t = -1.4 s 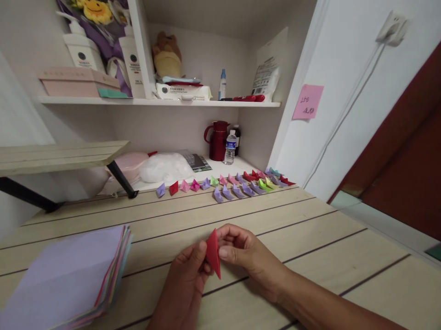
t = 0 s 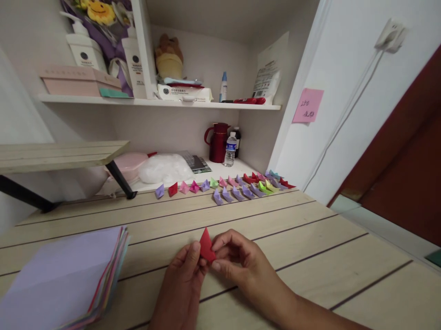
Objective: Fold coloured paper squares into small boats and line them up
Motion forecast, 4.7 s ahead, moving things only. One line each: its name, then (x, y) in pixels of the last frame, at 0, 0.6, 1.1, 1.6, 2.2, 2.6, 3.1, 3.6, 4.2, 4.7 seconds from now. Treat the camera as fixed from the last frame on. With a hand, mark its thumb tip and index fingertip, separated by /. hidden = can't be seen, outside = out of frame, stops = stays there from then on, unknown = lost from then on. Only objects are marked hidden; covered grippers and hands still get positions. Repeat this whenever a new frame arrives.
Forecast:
red folded paper: (207, 247) (207, 246) (217, 247) (224, 243) (217, 247) (217, 249) (212, 253) (214, 255) (219, 253) (222, 245)
left hand: (204, 244)/(205, 247) (206, 244)/(204, 248) (210, 247)/(214, 261) (210, 245)/(210, 243) (215, 256)/(210, 281) (211, 253)/(205, 278) (210, 252)/(205, 277) (209, 251)/(207, 275) (214, 252)/(210, 277) (201, 244)/(203, 248)
right hand: (209, 264)/(215, 252) (211, 259)/(214, 250) (216, 249)/(219, 259) (227, 239)/(222, 244) (220, 244)/(223, 258) (219, 242)/(222, 254) (218, 251)/(216, 250) (210, 282)/(209, 243) (212, 262)/(216, 255) (215, 252)/(225, 253)

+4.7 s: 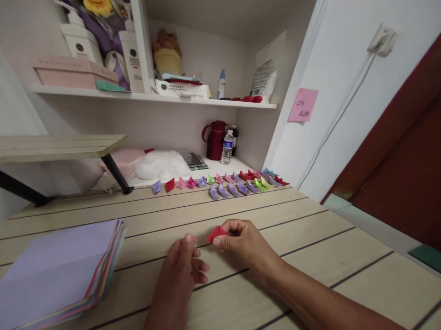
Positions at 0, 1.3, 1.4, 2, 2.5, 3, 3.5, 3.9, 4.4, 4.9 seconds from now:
red folded paper: (216, 236) (217, 220) (217, 219) (211, 227) (206, 236) (208, 235) (204, 239) (213, 242) (205, 241) (206, 242)
left hand: (197, 235)/(199, 240) (199, 232)/(202, 235) (201, 234)/(205, 236) (205, 240)/(206, 272) (200, 235)/(202, 258) (192, 230)/(205, 251) (202, 239)/(202, 262) (208, 241)/(198, 272) (202, 237)/(196, 258) (205, 240)/(199, 261)
right hand: (210, 241)/(220, 244) (221, 222)/(222, 227) (221, 221)/(223, 226) (218, 226)/(220, 233) (216, 235)/(214, 241) (215, 233)/(216, 241) (219, 222)/(209, 221) (217, 233)/(213, 223) (212, 250)/(209, 220) (211, 255)/(205, 224)

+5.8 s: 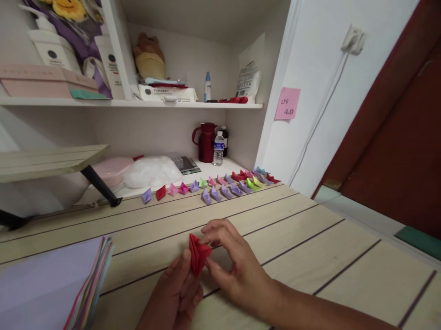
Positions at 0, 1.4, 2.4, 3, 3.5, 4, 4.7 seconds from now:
red folded paper: (198, 254) (196, 255) (207, 252) (205, 251) (202, 257) (206, 258) (201, 252)
left hand: (197, 253)/(197, 259) (195, 250)/(196, 266) (199, 250)/(199, 256) (210, 257)/(197, 250) (199, 259)/(192, 248) (204, 263)/(202, 246) (196, 251)/(202, 257)
right hand: (212, 261)/(201, 248) (207, 258)/(199, 256) (216, 245)/(212, 246) (214, 249)/(211, 252) (215, 250)/(211, 257) (211, 252)/(210, 255) (203, 250)/(207, 247)

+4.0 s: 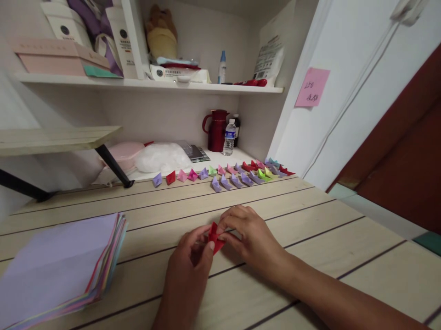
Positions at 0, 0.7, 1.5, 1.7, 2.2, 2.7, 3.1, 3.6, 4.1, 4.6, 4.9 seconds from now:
red folded paper: (215, 239) (211, 233) (212, 249) (212, 246) (212, 243) (213, 241) (219, 240) (212, 240) (200, 234) (215, 230) (222, 220)
left hand: (213, 243)/(210, 228) (206, 231)/(211, 238) (215, 239)/(218, 244) (213, 240)/(215, 242) (213, 241)/(211, 242) (215, 239)/(218, 241) (213, 236)/(221, 239) (221, 240)/(227, 238) (207, 235)/(207, 225) (212, 235)/(185, 210) (215, 240)/(215, 245)
right hand: (220, 234)/(219, 237) (214, 231)/(216, 229) (216, 241)/(210, 217) (217, 244)/(205, 219) (216, 234)/(200, 228) (210, 243)/(202, 224) (224, 237)/(225, 241) (222, 237)/(215, 241) (215, 237)/(207, 213) (218, 223)/(221, 231) (225, 216)/(227, 220)

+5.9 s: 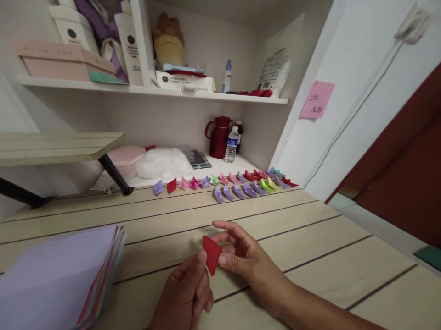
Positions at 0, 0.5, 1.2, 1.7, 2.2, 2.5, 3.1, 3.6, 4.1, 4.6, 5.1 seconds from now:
red folded paper: (211, 254) (218, 256) (220, 248) (214, 260) (216, 257) (217, 263) (225, 240) (214, 254) (209, 253) (216, 253) (214, 253)
left hand: (208, 252)/(201, 289) (206, 253)/(205, 288) (211, 254)/(201, 255) (209, 255)/(210, 273) (208, 255)/(209, 270) (211, 256)/(213, 259) (210, 254)/(220, 253) (205, 250)/(209, 286) (205, 249)/(196, 291) (216, 256)/(201, 291) (215, 255)/(201, 286)
right hand: (219, 259)/(216, 227) (213, 279)/(212, 247) (220, 248)/(225, 249) (212, 274)/(218, 273) (213, 270)/(218, 264) (220, 254)/(224, 259) (231, 234)/(233, 240) (223, 248)/(222, 254) (220, 259)/(218, 233) (222, 266)/(215, 231) (224, 267)/(215, 233)

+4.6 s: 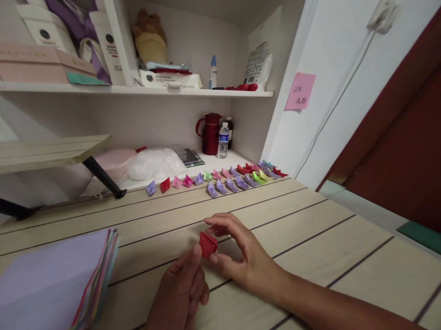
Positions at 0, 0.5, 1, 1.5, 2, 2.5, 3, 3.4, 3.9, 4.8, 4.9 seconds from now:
red folded paper: (207, 245) (206, 245) (206, 246) (205, 246) (206, 245) (209, 243) (208, 243) (207, 246) (210, 248) (210, 257) (209, 257)
left hand: (207, 247)/(195, 282) (206, 246)/(195, 278) (204, 246)/(192, 281) (196, 242)/(194, 280) (205, 247)/(194, 283) (209, 248)/(196, 280) (209, 247)/(193, 280) (214, 251)/(197, 280) (207, 251)/(200, 278) (209, 246)/(211, 259) (208, 246)/(211, 258)
right hand: (214, 257)/(206, 224) (216, 257)/(206, 226) (217, 260)/(203, 227) (213, 264)/(204, 227) (218, 261)/(201, 229) (222, 260)/(201, 234) (222, 259)/(202, 237) (220, 248)/(206, 248) (221, 246)/(212, 243) (217, 252)/(215, 255) (215, 253)/(212, 251)

